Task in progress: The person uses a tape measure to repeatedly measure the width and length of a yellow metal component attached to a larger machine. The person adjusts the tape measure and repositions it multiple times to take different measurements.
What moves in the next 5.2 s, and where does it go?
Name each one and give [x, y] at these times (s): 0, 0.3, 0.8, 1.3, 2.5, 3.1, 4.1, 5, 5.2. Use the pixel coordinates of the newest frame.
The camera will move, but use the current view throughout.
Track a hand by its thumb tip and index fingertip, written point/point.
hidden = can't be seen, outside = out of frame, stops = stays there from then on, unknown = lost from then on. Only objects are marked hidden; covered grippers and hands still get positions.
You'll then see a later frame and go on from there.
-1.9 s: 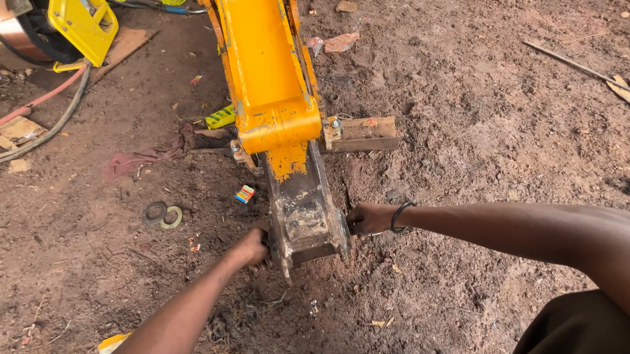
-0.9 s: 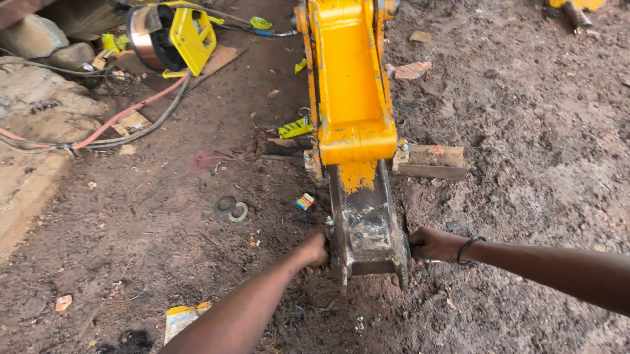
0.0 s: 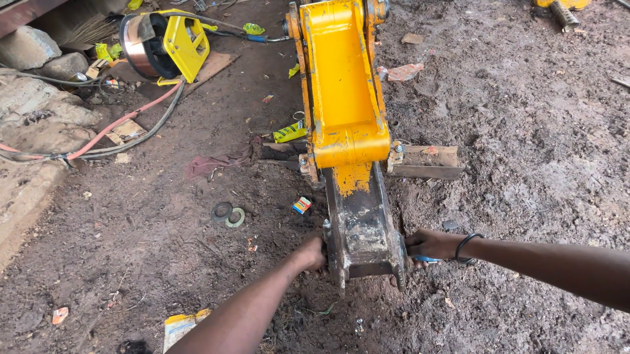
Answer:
blue tape measure with white blade: [425, 259] [443, 258] [435, 261] [435, 263] [436, 263] [436, 265] [437, 265] [439, 269] [434, 265]
right hand: [405, 253]/[406, 261] [423, 253]/[423, 265] [412, 254]/[414, 263] [409, 254]/[412, 261] [405, 256]/[411, 259] [402, 256]/[409, 265] stops

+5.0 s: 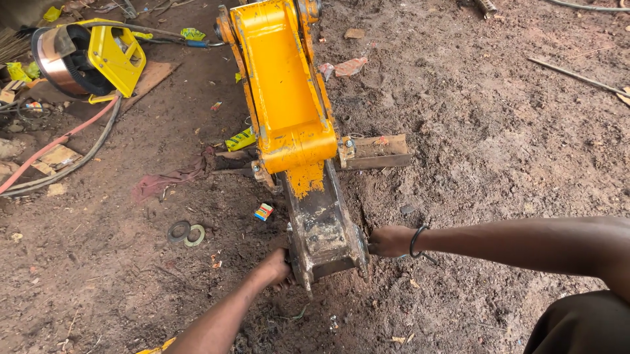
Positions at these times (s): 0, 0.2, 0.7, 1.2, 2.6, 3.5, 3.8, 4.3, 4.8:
blue tape measure with white blade: [402, 256] [398, 253] [396, 252] [398, 254] [390, 254] [391, 254] [391, 253] [395, 254] [416, 244]
left hand: [288, 272]/[292, 258] [291, 273]/[294, 263] [288, 271]/[290, 255] [289, 271]/[291, 258] [288, 272]/[289, 259] [289, 272]/[296, 254] [287, 272]/[291, 253] [286, 265]/[289, 264] [279, 269]/[279, 267]
right hand: [367, 248]/[375, 255] [368, 245]/[374, 255] [366, 245]/[375, 256] [367, 247]/[374, 253] [367, 248]/[373, 256] [366, 249]/[373, 256] [367, 246]/[373, 253] [368, 247]/[374, 254] [392, 241]/[402, 251]

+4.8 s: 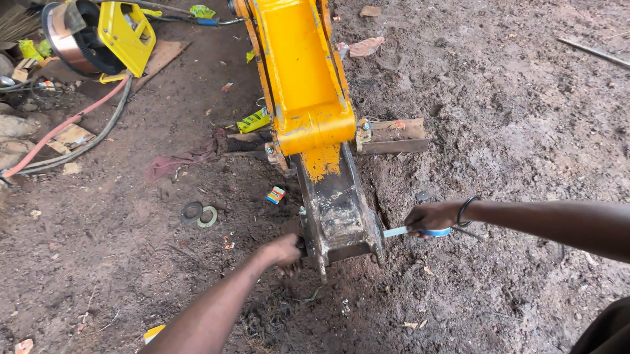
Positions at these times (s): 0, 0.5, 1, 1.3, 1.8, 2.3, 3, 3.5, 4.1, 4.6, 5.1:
blue tape measure with white blade: [433, 232] [464, 203] [368, 247] [361, 260] [363, 257] [361, 259] [356, 260] stops
left hand: [292, 254]/[292, 252] [299, 237]/[291, 242] [304, 269]/[303, 260] [307, 269]/[308, 265] [306, 268]/[309, 267] [308, 270]/[309, 267] [306, 271]/[308, 268] [309, 273]/[311, 269] [315, 270]/[314, 270] [313, 272]/[314, 268] [309, 271]/[310, 269]
right hand: [408, 229]/[418, 239] [470, 203]/[478, 212] [415, 247]/[410, 249] [401, 250]/[414, 261] [404, 252]/[399, 255] [399, 254]/[401, 261] [393, 256]/[379, 256] [389, 256]/[387, 263] stops

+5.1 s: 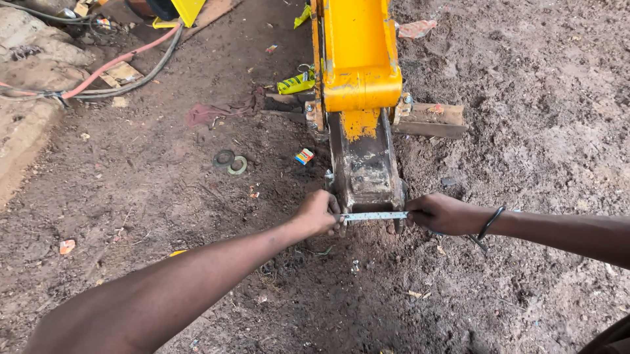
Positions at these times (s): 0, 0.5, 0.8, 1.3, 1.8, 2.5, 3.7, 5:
blue tape measure with white blade: [379, 215] [377, 215] [376, 214] [376, 214] [376, 214] [378, 209] [383, 196] [384, 197]
left hand: [335, 219]/[336, 218] [334, 218]/[335, 219] [333, 217]/[334, 217] [334, 218]/[334, 217] [336, 217]/[334, 217] [334, 212]/[335, 214] [330, 203]/[332, 202] [335, 203]/[334, 203]
right hand: [412, 220]/[409, 226] [411, 217]/[408, 225] [409, 217]/[406, 223] [410, 216]/[409, 224] [411, 215]/[410, 225] [414, 210]/[415, 222] [405, 194]/[418, 210] [408, 194]/[419, 208]

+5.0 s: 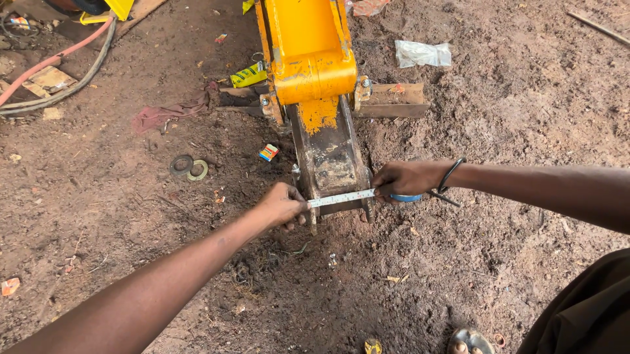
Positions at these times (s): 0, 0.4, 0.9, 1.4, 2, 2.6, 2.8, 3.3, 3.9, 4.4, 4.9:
blue tape measure with white blade: [354, 196] [353, 198] [354, 196] [345, 133] [342, 122] [340, 122] [340, 122] [337, 123] [306, 96] [317, 86] [318, 88]
left hand: [304, 207]/[304, 208] [302, 209]/[302, 206] [301, 208]/[301, 206] [289, 142]/[289, 142] [294, 130]/[292, 132] [293, 131]/[291, 132] [292, 131]/[290, 132] [295, 134]/[292, 135] [275, 102]/[267, 97] stops
right hand: [378, 190]/[390, 203] [376, 194]/[386, 207] [375, 193]/[386, 205] [357, 133]/[362, 142] [352, 119]/[353, 127] [348, 121]/[352, 129] [346, 120]/[350, 129] [346, 123]/[353, 131] [336, 100]/[336, 99] [362, 79]/[371, 90] [366, 80]/[357, 81]

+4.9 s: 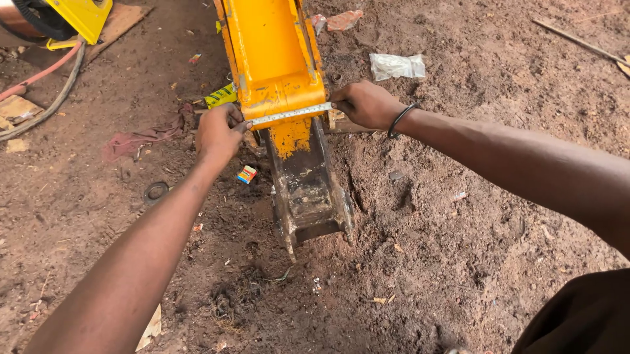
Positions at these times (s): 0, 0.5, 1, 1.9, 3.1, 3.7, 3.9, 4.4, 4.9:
blue tape measure with white blade: [293, 114] [295, 115] [294, 123] [287, 133] [340, 107] [345, 130] [304, 130] [327, 138] [328, 130]
left hand: [250, 126]/[240, 126] [251, 127]/[241, 128] [249, 136]/[244, 135] [236, 141]/[239, 130] [250, 134]/[250, 123] [246, 137]/[248, 125] [250, 143]/[253, 141] [270, 153]/[267, 154] [272, 141]/[271, 143]
right hand: [342, 104]/[333, 105] [337, 103]/[333, 107] [344, 117]/[339, 123] [327, 132]/[328, 137] [335, 112]/[330, 107] [336, 116]/[332, 116] [333, 126]/[335, 131] [349, 133]/[352, 139] [356, 122]/[352, 127]

